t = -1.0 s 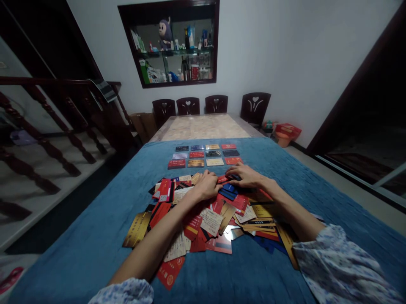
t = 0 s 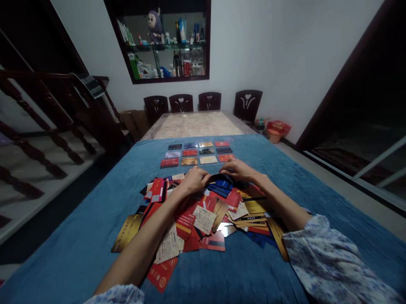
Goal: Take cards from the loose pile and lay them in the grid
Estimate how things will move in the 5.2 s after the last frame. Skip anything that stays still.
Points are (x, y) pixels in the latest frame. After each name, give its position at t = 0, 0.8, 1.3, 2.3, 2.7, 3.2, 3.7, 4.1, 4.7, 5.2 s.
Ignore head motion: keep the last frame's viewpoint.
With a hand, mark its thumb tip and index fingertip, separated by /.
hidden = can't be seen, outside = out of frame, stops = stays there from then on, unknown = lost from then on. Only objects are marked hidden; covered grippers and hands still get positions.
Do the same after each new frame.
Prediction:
red card: (216, 177) (214, 170) (214, 168) (212, 167) (211, 168) (211, 169) (204, 169) (193, 169) (176, 164) (169, 161)
left hand: (210, 176)/(207, 184) (204, 168)/(205, 172) (203, 170)/(206, 169) (202, 171)/(206, 163) (203, 176)/(206, 164) (202, 177)/(205, 168) (196, 176)/(199, 169) (185, 177)/(189, 168) (169, 172)/(172, 165) (162, 168)/(164, 163)
right hand: (221, 173)/(219, 174) (223, 165)/(218, 164) (224, 167)/(219, 162) (221, 172)/(216, 160) (220, 173)/(216, 162) (220, 175)/(215, 165) (215, 175)/(213, 169) (203, 174)/(202, 169) (187, 168)/(186, 165) (178, 165)/(179, 162)

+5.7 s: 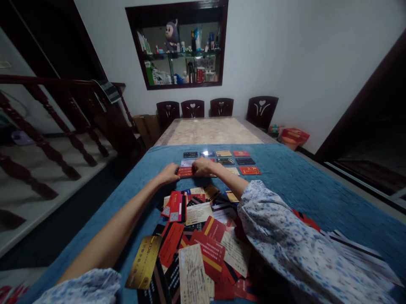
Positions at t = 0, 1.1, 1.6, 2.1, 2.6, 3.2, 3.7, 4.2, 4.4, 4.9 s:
left hand: (178, 178)/(181, 175) (177, 179)/(181, 175) (177, 180)/(180, 172) (177, 177)/(178, 170) (197, 182)/(200, 175) (235, 197)/(236, 193) (260, 209)/(251, 206) (260, 211)/(248, 206) (257, 210)/(246, 207) (252, 199)/(246, 206)
right hand: (196, 176)/(195, 172) (197, 177)/(195, 172) (197, 176)/(195, 169) (214, 168)/(212, 164) (239, 177)/(237, 180) (262, 193)/(256, 191) (272, 200)/(247, 190) (271, 200)/(251, 196) (273, 202)/(253, 196) (264, 195)/(254, 194)

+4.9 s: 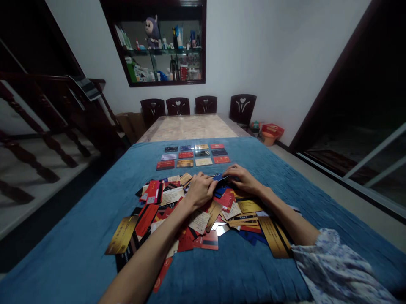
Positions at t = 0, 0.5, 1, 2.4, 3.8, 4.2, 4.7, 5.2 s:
blue card: (219, 178) (218, 178) (216, 175) (216, 175) (196, 163) (190, 156) (188, 150) (186, 147)
left hand: (217, 182)/(214, 189) (207, 180)/(212, 177) (203, 182)/(211, 170) (206, 184)/(209, 175) (188, 171)/(192, 165) (184, 163)/(186, 159) (182, 157)/(184, 153) (181, 153)/(182, 150)
right hand: (227, 179)/(221, 179) (227, 175)/(220, 173) (226, 178)/(219, 171) (224, 181)/(217, 169) (205, 170)/(202, 163) (199, 162)/(197, 157) (196, 155)/(194, 151) (193, 152)/(191, 148)

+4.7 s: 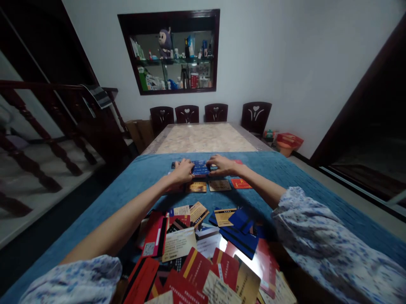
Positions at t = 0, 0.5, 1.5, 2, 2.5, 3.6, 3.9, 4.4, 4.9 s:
left hand: (192, 176)/(195, 171) (191, 170)/(192, 165) (192, 169)/(192, 166) (191, 170)/(193, 166) (190, 169)/(194, 166) (196, 170)/(198, 172) (205, 179)/(206, 179) (219, 190)/(220, 193) (246, 214)/(247, 218)
right hand: (209, 174)/(207, 169) (205, 169)/(203, 163) (206, 167)/(203, 163) (207, 167)/(204, 166) (207, 167)/(205, 165) (230, 168)/(227, 170) (240, 176)/(239, 179) (261, 192)/(259, 195) (287, 221)/(284, 223)

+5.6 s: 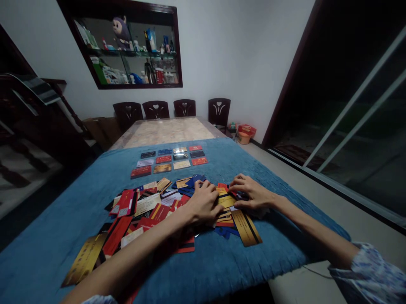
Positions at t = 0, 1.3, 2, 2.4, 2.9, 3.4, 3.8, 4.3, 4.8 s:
gold card with black stripe: (226, 198) (225, 193) (223, 186) (222, 184) (220, 177) (218, 181) stops
left hand: (223, 207)/(217, 202) (221, 196)/(217, 204) (214, 186)/(214, 195) (213, 185)/(214, 192) (210, 186)/(214, 190) (208, 182)/(211, 178) (207, 187)/(212, 182) (207, 190)/(213, 181) (208, 192)/(213, 181)
right hand: (233, 206)/(227, 195) (232, 192)/(226, 193) (231, 188)/(226, 189) (231, 185)/(228, 188) (226, 173)/(223, 173) (218, 177)/(214, 178) (215, 180)/(211, 181) (227, 189)/(220, 179) (227, 190)/(219, 179)

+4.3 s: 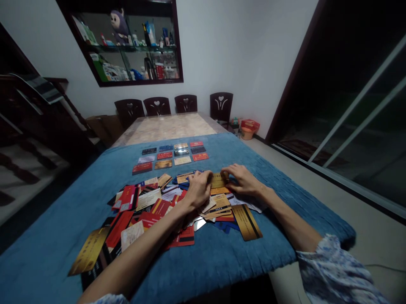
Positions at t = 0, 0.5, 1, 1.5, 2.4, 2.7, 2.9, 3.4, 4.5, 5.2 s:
gold card with black stripe: (218, 180) (219, 179) (216, 176) (204, 172) (170, 164) (165, 163) (163, 163) (163, 165) (163, 164) (157, 164)
left hand: (208, 186)/(213, 177) (208, 187)/(213, 177) (208, 185)/(210, 177) (198, 180)/(199, 173) (164, 171)/(167, 165) (159, 170)/(162, 164) (157, 171)/(161, 164) (156, 172)/(160, 168) (155, 171)/(158, 169) (176, 170)/(178, 172)
right hand: (228, 184)/(221, 175) (228, 186)/(220, 174) (225, 183)/(218, 172) (214, 179)/(208, 168) (180, 170)/(180, 165) (174, 169)/(174, 164) (172, 169)/(173, 164) (170, 170)/(171, 165) (171, 169)/(170, 163) (190, 165)/(189, 166)

